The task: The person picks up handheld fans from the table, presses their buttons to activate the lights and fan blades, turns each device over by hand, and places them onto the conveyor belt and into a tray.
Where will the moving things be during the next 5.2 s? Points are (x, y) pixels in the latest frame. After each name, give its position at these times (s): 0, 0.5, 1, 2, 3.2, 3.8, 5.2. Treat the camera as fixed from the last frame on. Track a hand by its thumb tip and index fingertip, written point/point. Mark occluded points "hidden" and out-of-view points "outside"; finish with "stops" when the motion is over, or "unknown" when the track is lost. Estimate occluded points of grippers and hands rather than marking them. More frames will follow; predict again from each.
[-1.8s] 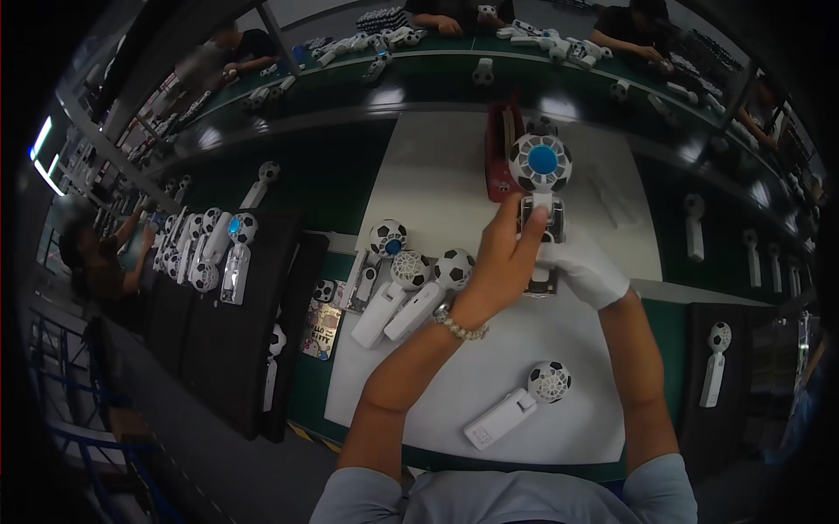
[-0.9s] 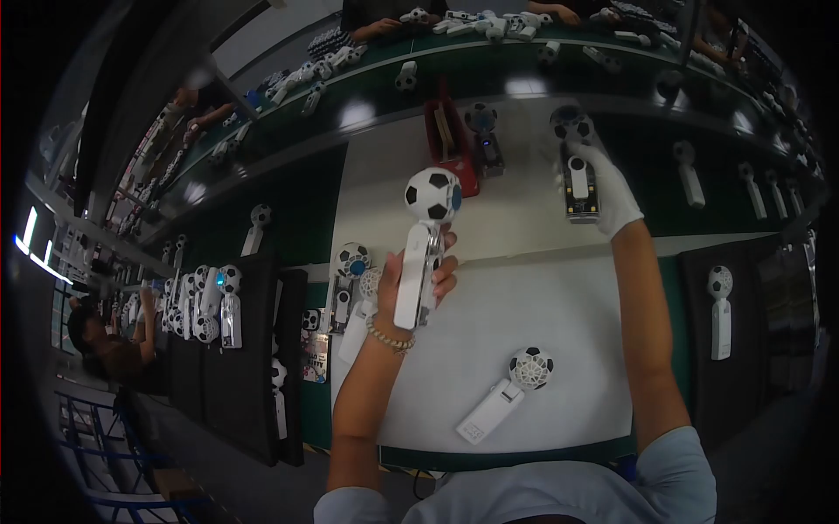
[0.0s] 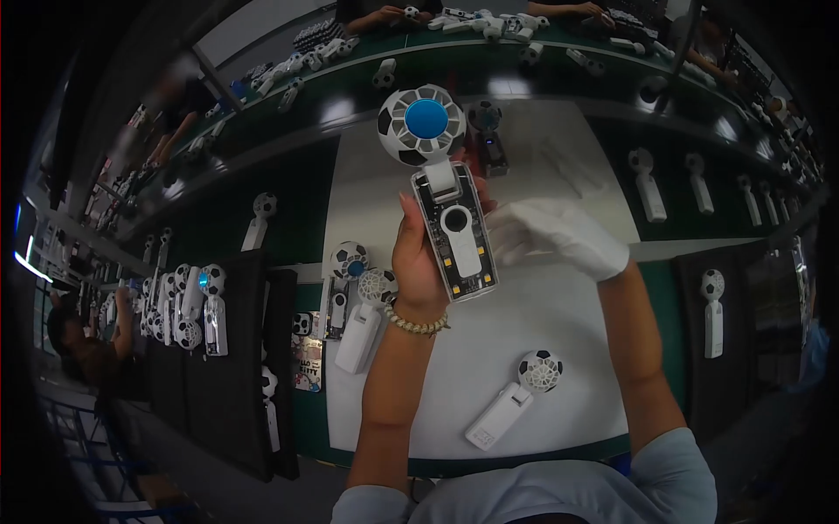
soccer-ball handheld fan: (440, 190) (503, 181) (555, 169) (594, 185) (690, 193) stops
soccer-ball handheld fan: (258, 220) (258, 220) (295, 204) (492, 180) (465, 205) (578, 182) (629, 160)
soccer-ball handheld fan: (364, 320) (364, 320) (364, 320) (364, 320) (364, 320) (368, 316) (405, 197)
left hand: (395, 194)/(455, 158) (326, 192)/(303, 187) (289, 223)/(276, 219) (487, 228)/(479, 164) (483, 200)/(499, 182) (391, 330)/(358, 312) (375, 180)/(430, 160)
right hand: (514, 204)/(496, 215) (529, 175)/(478, 176) (588, 165)/(521, 159) (635, 171)/(583, 157) (593, 171)/(596, 158) (584, 181)/(561, 179) (637, 156)/(626, 148)

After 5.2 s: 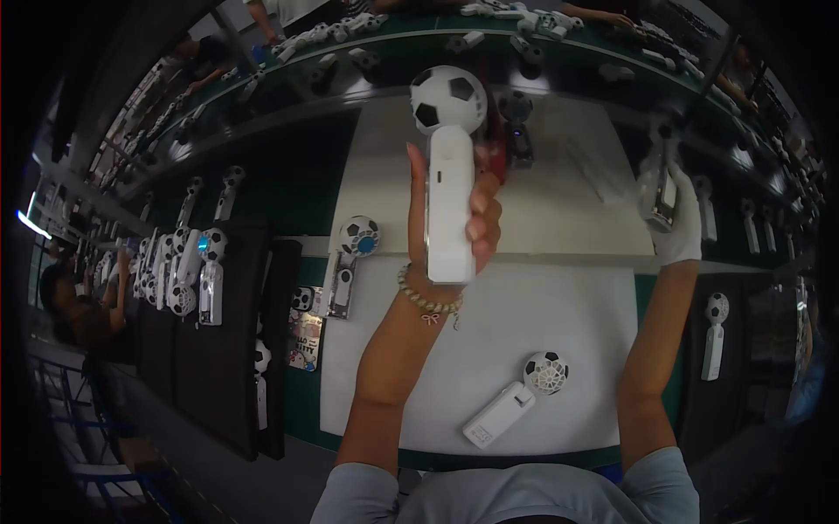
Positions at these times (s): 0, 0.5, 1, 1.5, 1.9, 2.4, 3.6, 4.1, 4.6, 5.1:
soccer-ball handheld fan: (662, 173) (657, 193) (774, 238) stops
soccer-ball handheld fan: (450, 173) (252, 196) (551, 232) (651, 214) (647, 203) (663, 194) (756, 230) stops
soccer-ball handheld fan: (349, 266) (349, 266) (349, 266) (350, 255) (450, 177) (435, 181) (585, 162) (631, 170) (629, 189) (621, 196)
soccer-ball handheld fan: (229, 193) (229, 193) (229, 193) (229, 193) (229, 193) (229, 193) (323, 176) (342, 146) (499, 159) (508, 169)
left hand: (409, 152)/(476, 139) (361, 164)/(408, 129) (478, 192)/(485, 182) (365, 263)/(349, 259) (462, 194)/(459, 169) (442, 197)/(450, 162) (346, 179)/(317, 179) (352, 156)/(349, 153) (473, 154)/(501, 165) (485, 165)/(511, 183)
right hand: (670, 170)/(659, 160) (648, 199)/(664, 189) (523, 206)/(504, 204) (594, 178)/(569, 178) (618, 177)/(595, 170) (658, 201)/(671, 184) (590, 165)/(569, 158) (639, 155)/(611, 158) (668, 158)/(610, 158) (655, 154)/(608, 172)

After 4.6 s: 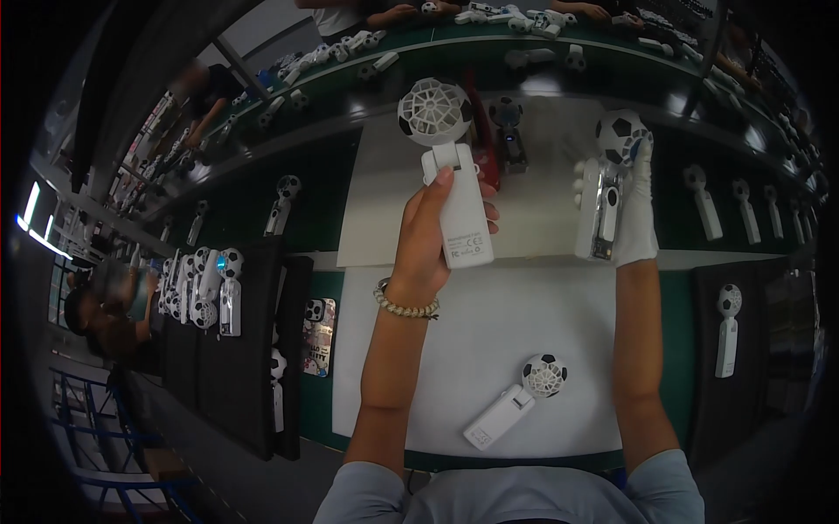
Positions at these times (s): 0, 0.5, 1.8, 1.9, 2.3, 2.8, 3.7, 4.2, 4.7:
soccer-ball handheld fan: (608, 183) (601, 191) (586, 200) (584, 201) (583, 195) (600, 176) (549, 184) (558, 182) (578, 196)
soccer-ball handheld fan: (281, 206) (281, 206) (281, 206) (281, 206) (281, 206) (324, 194) (394, 150) (427, 173) (417, 188)
left hand: (439, 168)/(473, 174) (450, 177)/(483, 191) unknown

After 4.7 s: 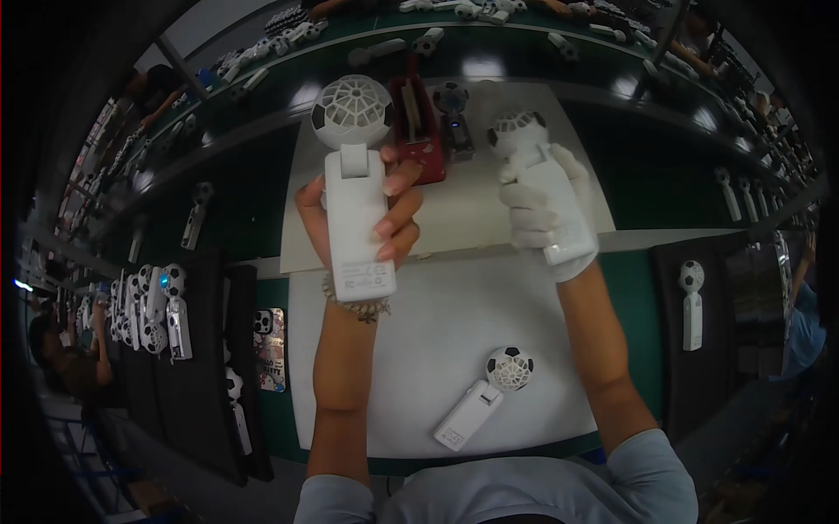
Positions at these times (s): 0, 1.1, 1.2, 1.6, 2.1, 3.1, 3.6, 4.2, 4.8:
soccer-ball handheld fan: (540, 186) (674, 174) stops
soccer-ball handheld fan: (357, 186) (427, 203) (476, 198) (592, 188) (625, 160) (576, 148) (616, 142) (677, 173) (677, 173)
soccer-ball handheld fan: (485, 397) (485, 397) (485, 397) (485, 397) (448, 300) (366, 173) (286, 180) (476, 164) (545, 161)
soccer-ball handheld fan: (197, 215) (197, 215) (197, 215) (197, 215) (197, 215) (197, 215) (197, 215) (197, 215) (265, 177)
left hand: (315, 177)/(385, 154) (406, 185)/(463, 174) (454, 186)/(482, 174) (517, 366)/(493, 303) (460, 321)/(457, 272) (338, 163)/(395, 134) (272, 178)/(319, 132) (464, 155)/(459, 145) (280, 184)/(266, 189)
right hand: (557, 143)/(500, 156) (586, 174)/(595, 153) (559, 187)/(544, 184) (560, 196)/(552, 200) (638, 153)/(624, 146) (589, 142)/(562, 146) (604, 157)/(616, 145) (473, 152)/(453, 159) (542, 146)/(520, 152)

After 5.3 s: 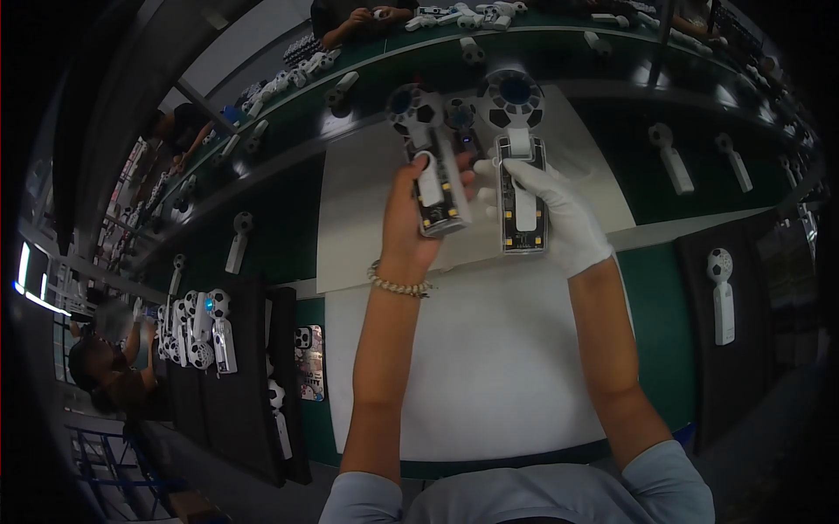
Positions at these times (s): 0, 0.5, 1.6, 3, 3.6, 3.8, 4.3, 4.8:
soccer-ball handheld fan: (516, 160) (532, 164) (646, 142) (690, 154) stops
soccer-ball handheld fan: (427, 160) (402, 183) (296, 222) (519, 160) (504, 162) (499, 156) (556, 162) (639, 147)
soccer-ball handheld fan: (239, 241) (239, 241) (239, 241) (314, 184) (435, 169) (426, 175) (393, 194) (371, 199)
left hand: (412, 160)/(435, 150) (396, 167)/(434, 170) (323, 202)/(364, 240) (306, 178)/(317, 173) (425, 174)/(435, 151) (382, 161)/(426, 158) (337, 188)/(385, 194) (301, 207)/(342, 213)
right hand: (516, 161)/(499, 158) (561, 135)/(527, 161) (627, 153)/(636, 145) (514, 152)/(500, 171) (500, 163)/(485, 160) (512, 155)/(492, 148) (566, 125)/(522, 146) (638, 167)/(639, 141)

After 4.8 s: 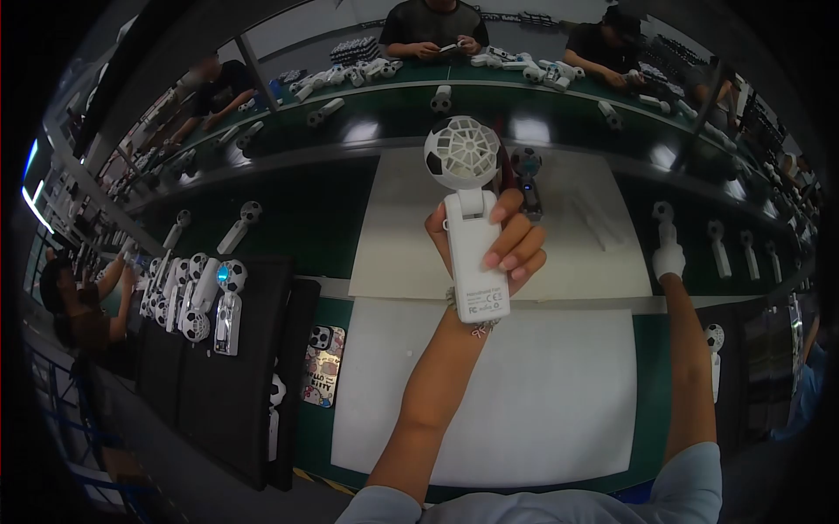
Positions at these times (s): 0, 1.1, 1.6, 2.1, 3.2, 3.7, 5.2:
soccer-ball handheld fan: (665, 228) (705, 228) stops
soccer-ball handheld fan: (472, 217) (644, 212) (628, 213) (619, 218) (617, 226) (627, 229) (604, 231)
soccer-ball handheld fan: (239, 227) (257, 230) (266, 229) (380, 161) (529, 220) (525, 217) (518, 220)
left hand: (433, 202)/(489, 222) (288, 220)/(276, 216) (283, 224)/(271, 228) (425, 160)/(427, 155) (552, 224)/(545, 205) (557, 228)/(545, 198) (522, 191)/(540, 204)
right hand: (662, 246)/(667, 223) (648, 209)/(640, 199) (623, 208)/(612, 205) (614, 209)/(597, 207) (624, 224)/(586, 201) (624, 250)/(602, 218) (614, 209)/(583, 218)

